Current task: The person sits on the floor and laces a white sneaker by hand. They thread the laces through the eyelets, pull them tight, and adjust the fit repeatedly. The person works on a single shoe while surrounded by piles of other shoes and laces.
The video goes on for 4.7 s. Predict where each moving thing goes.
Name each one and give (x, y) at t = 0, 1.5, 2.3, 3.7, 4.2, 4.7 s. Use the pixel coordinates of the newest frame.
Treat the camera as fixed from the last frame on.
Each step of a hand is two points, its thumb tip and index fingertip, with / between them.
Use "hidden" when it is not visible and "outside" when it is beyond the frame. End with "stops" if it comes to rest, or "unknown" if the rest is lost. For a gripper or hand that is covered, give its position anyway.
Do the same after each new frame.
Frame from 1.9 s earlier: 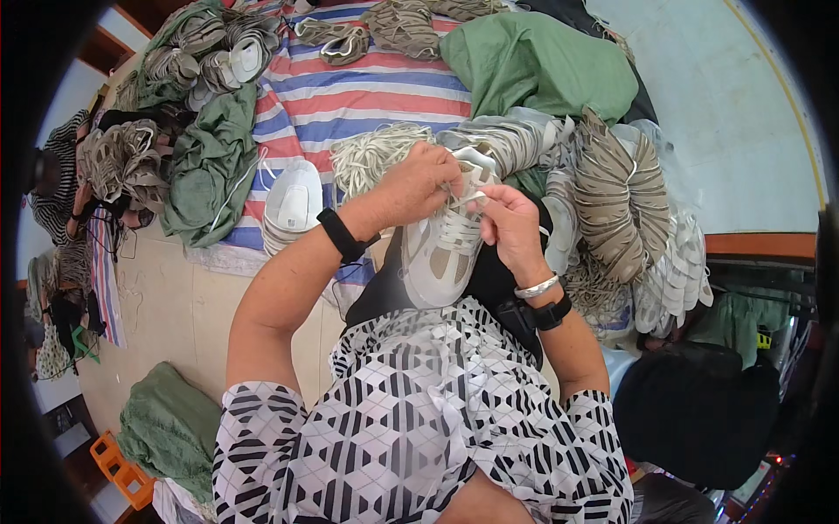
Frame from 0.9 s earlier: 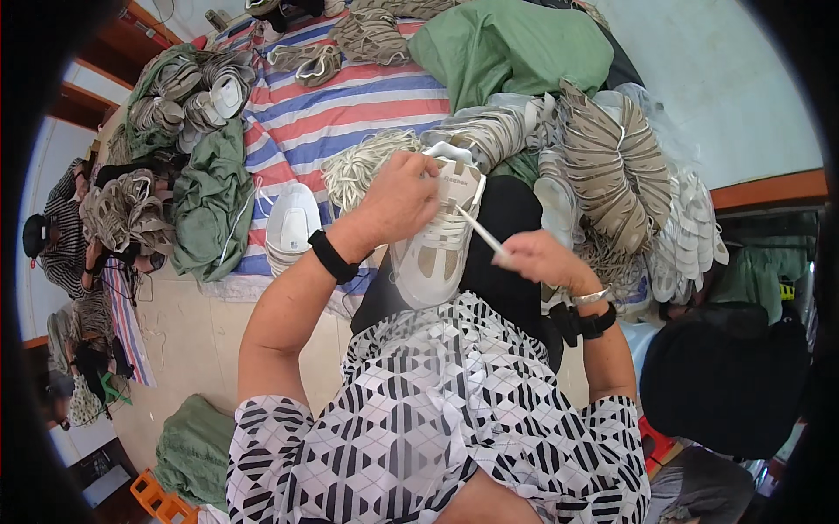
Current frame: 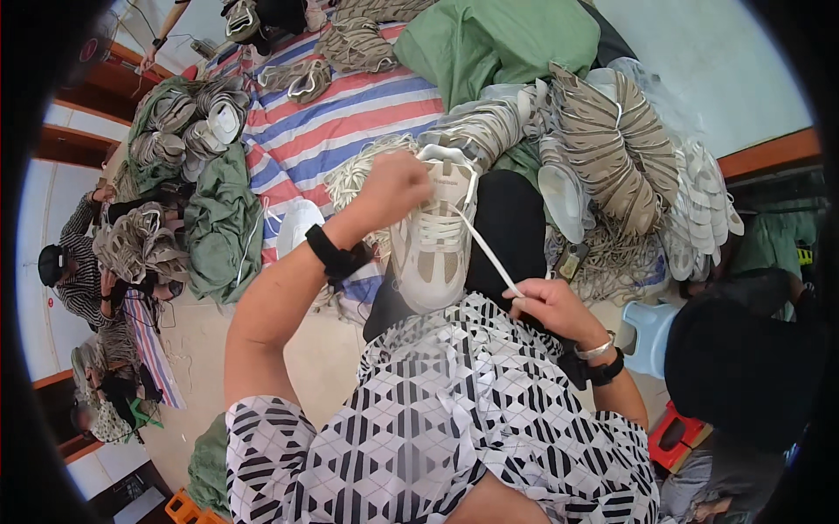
white shoelace: (459, 223) (456, 230) (448, 240) (448, 232) stops
left hand: (430, 196)/(424, 188) (443, 223)/(443, 217) (430, 274)/(443, 247) (441, 207)/(427, 204) (424, 203)/(430, 197) (446, 206)/(433, 214)
right hand: (517, 304)/(507, 289) (484, 215)/(477, 213) (526, 195)/(521, 183) (462, 197)/(469, 198) (458, 203)/(464, 208) (458, 201)/(459, 201)

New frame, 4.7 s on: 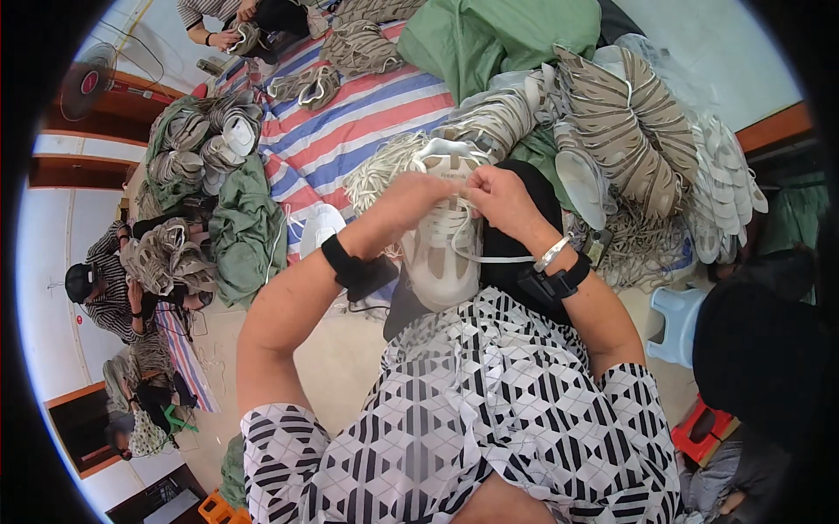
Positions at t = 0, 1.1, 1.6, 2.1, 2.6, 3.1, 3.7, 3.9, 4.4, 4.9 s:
white shoelace: (454, 225) (457, 222) (453, 213) (451, 216) (450, 221) (450, 220) (456, 218) (458, 222) (479, 200) (471, 199)
left hand: (452, 203)/(441, 212) (427, 208)/(414, 205) (224, 231)/(231, 237) (326, 195)/(331, 193) (407, 204)/(414, 213) (419, 203)/(421, 219) (424, 201)/(429, 178) (420, 208)/(426, 193) (457, 217)/(468, 205) (472, 221)/(464, 217)
right hand: (466, 196)/(468, 195) (510, 253)/(508, 268) (683, 248)/(679, 243) (561, 167)/(555, 150) (487, 207)/(489, 206) (490, 207)/(491, 205) (493, 198)/(484, 193) (489, 205)/(491, 200) (516, 93)/(506, 103) (565, 29)/(540, 32)

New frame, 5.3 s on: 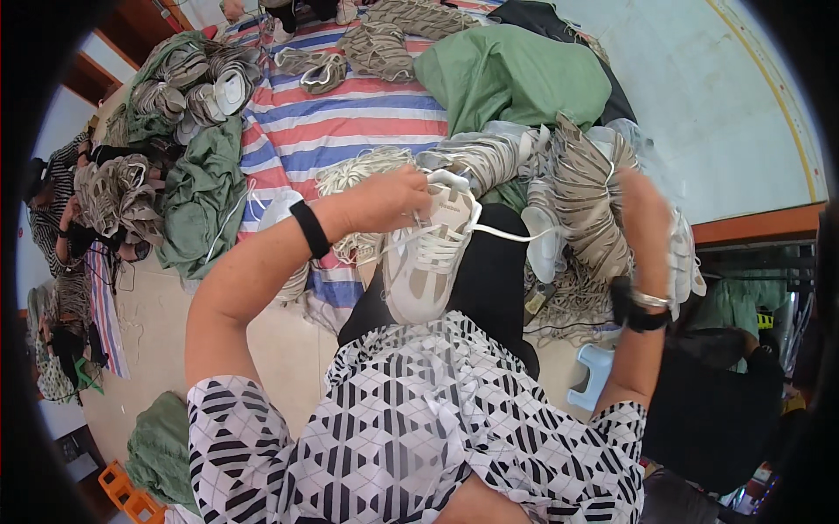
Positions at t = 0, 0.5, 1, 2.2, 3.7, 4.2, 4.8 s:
white shoelace: (442, 241) (419, 244) (442, 234) (475, 235) (436, 241) (440, 241) (434, 244)
left hand: (410, 222)/(422, 214) (404, 225)/(404, 211) (430, 229)/(416, 220) (363, 121)/(362, 130) (408, 217)/(408, 229) (418, 215)/(415, 211) (430, 218)/(420, 210)
right hand: (623, 181)/(615, 169) (428, 227)/(425, 223) (457, 246)/(459, 245) (706, 270)/(708, 249) (476, 229)/(476, 225) (481, 228)/(480, 224) (460, 226)/(463, 222)

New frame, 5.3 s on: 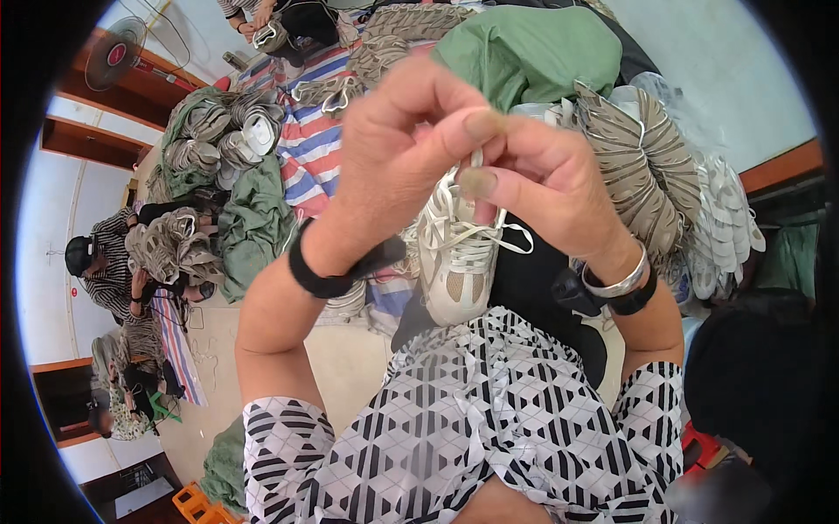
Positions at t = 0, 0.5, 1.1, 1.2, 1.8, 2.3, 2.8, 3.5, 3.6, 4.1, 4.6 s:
white and beige sneaker upper: (459, 252) (459, 252) (479, 246) (479, 247) (469, 249) (465, 248) (455, 246) (427, 261) (421, 263) (441, 253) (420, 255)
white shoelace: (472, 237) (476, 231) (464, 229) (465, 231) (469, 238) (468, 237) (472, 238) (469, 239) (469, 238) (469, 237) (435, 239)
left hand: (482, 108)/(479, 113) (390, 169)/(407, 173) (294, 176)/(303, 166) (312, 177)/(322, 170) (428, 209)/(432, 223) (432, 211)/(438, 218) (438, 215)/(442, 227) (449, 209)/(445, 219) (451, 208)/(447, 220) (431, 218)/(431, 235) (410, 188)/(421, 184)
right hand: (473, 172)/(465, 166) (638, 177)/(629, 180) (512, 222)/(513, 224) (510, 225)/(511, 227) (509, 219)/(504, 215) (494, 212)/(499, 211) (513, 159)/(517, 157) (463, 211)/(461, 206) (467, 207)/(470, 203) (524, 204)/(523, 199) (485, 232)/(476, 210)

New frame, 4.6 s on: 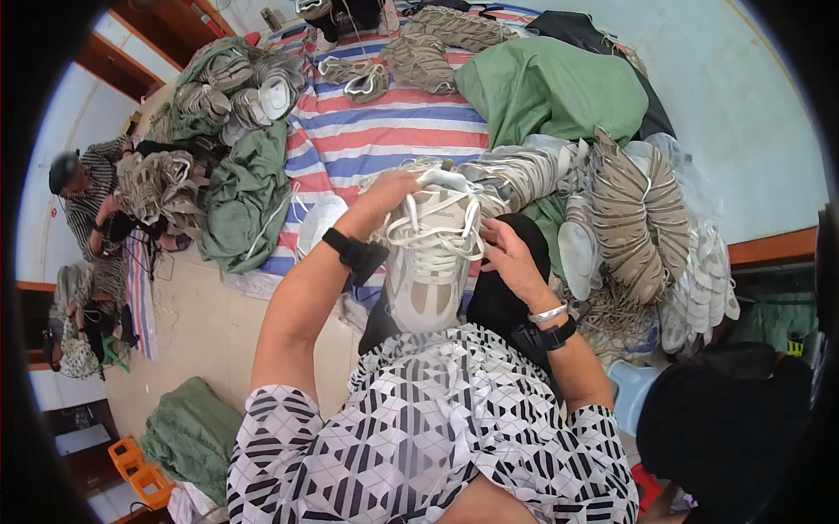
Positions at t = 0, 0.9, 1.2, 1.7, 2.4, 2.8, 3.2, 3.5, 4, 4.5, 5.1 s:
white and beige sneaker upper: (433, 253) (382, 224) hidden hidden hidden hidden hidden hidden hidden hidden hidden
white shoelace: (437, 242) (353, 208) hidden hidden hidden hidden hidden hidden hidden hidden hidden
white and beige sneaker upper: hidden (555, 263) (462, 227) (456, 256) (468, 252) (467, 244) (465, 245) (467, 253) stops
bunch of white shoelaces: hidden hidden hidden hidden hidden hidden hidden (384, 186) (402, 163) (418, 150) (459, 128)
left hand: (425, 186)/(434, 185) (340, 197)/(356, 189) (426, 192)/(433, 193) (463, 239)/(446, 186) (402, 242)/(398, 242) (387, 213)/(383, 203) (388, 203)/(389, 197) (392, 196)/(394, 194) (398, 149)/(400, 149) (408, 147)/(409, 140) (401, 190)/(401, 184)
right hand: (486, 247)/(482, 224) (546, 203)/(528, 188) (514, 187)/(504, 181) (491, 189)/(502, 189) (509, 251)/(517, 219) (511, 243)/(516, 213) (507, 239)/(513, 215) (513, 251)/(518, 221) (511, 248)/(515, 222) (413, 154)/(411, 147) (587, 41)/(596, 53)

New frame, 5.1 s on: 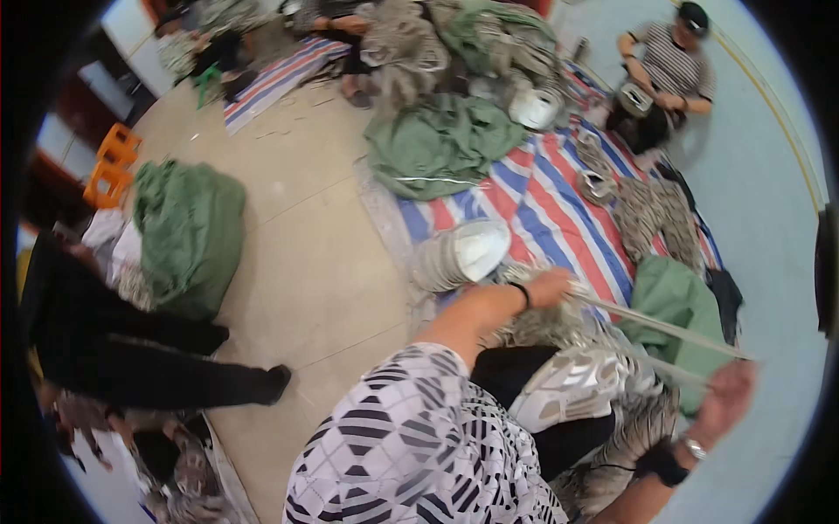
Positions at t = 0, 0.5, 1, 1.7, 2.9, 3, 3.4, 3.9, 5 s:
bunch of white shoelaces: (649, 324) (640, 416) (677, 369) (555, 432) (580, 442) (574, 438) (561, 437) (556, 442) (546, 440)
left hand: (562, 296)/(565, 292) (614, 254)/(622, 234) (651, 307)/(634, 316) (543, 402)/(539, 399) (548, 385)/(538, 386) (547, 383)/(536, 384) (546, 403)/(542, 401) (603, 365)/(611, 356) (568, 385)/(601, 369)
right hand: (746, 371)/(742, 380) (714, 421)/(709, 430) (698, 407)/(693, 411) (565, 483)/(575, 473) (604, 475)/(601, 480) (601, 482)/(599, 487) (597, 436)/(610, 428) (611, 400)/(610, 397) (578, 414)/(572, 412)

